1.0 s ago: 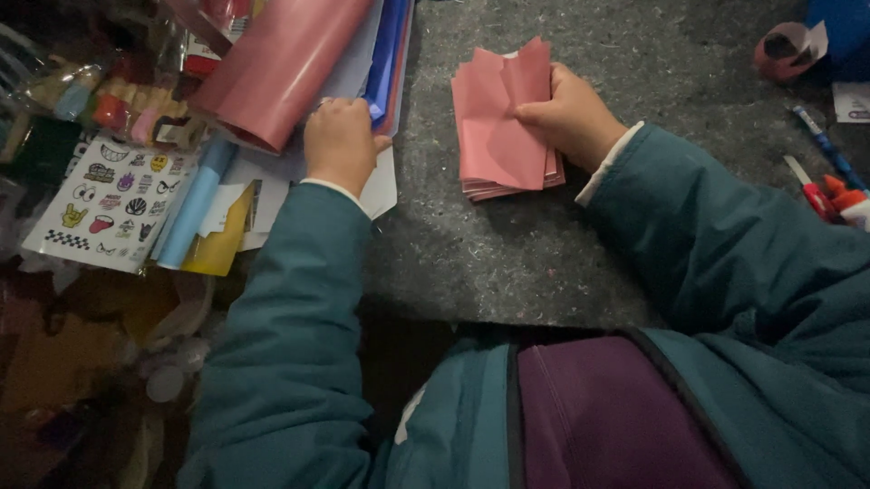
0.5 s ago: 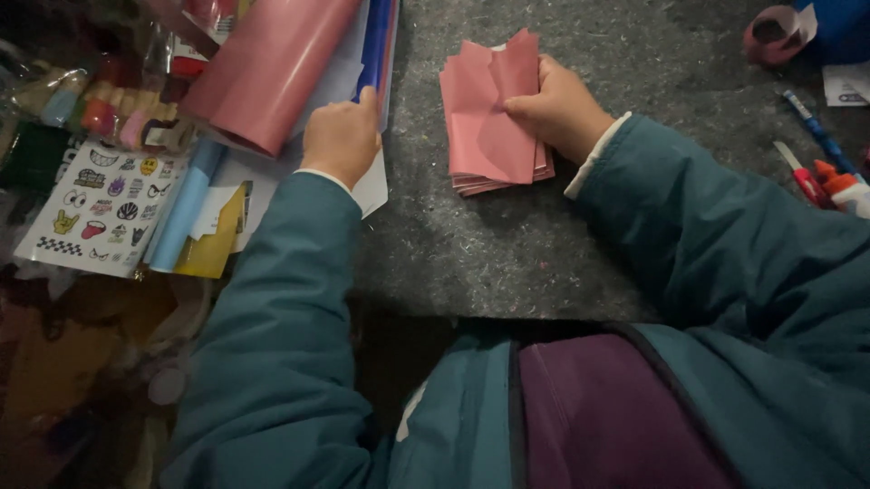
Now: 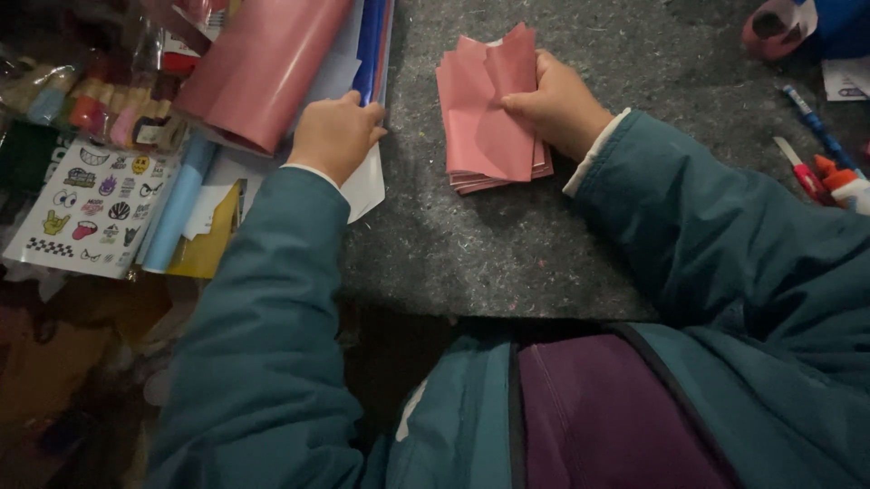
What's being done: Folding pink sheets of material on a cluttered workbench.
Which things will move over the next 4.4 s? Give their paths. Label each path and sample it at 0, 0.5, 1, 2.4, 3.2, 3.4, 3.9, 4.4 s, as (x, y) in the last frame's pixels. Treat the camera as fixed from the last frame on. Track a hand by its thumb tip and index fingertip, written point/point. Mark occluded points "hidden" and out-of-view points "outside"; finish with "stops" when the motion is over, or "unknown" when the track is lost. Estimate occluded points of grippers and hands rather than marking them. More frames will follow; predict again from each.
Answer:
stack of folded pink sheets: (489, 113) (491, 112) (516, 108) (377, 141) (297, 187) stops
rolled glossy pink sheet: (265, 65) (265, 65) (263, 59) (271, 76) (273, 67) (276, 66) (292, 62) (283, 58)
pile of blue and white sheets: (364, 54) (366, 54) (358, 37) (359, 63) (369, 67) (363, 54) (336, 35) (336, 35)
left hand: (382, 133)/(375, 118) (374, 117)/(373, 107) (356, 100)/(354, 95) (367, 146)/(376, 108) (387, 186)/(388, 155) (386, 180)/(392, 162) (356, 192)/(352, 195) (245, 133)/(228, 107)
right hand: (504, 102)/(505, 69) (504, 102)/(505, 69) (533, 92)/(524, 62) (386, 105)/(385, 106) (293, 152)/(256, 82) (312, 137)/(287, 82) (344, 120)/(326, 81) (316, 100)/(314, 61)

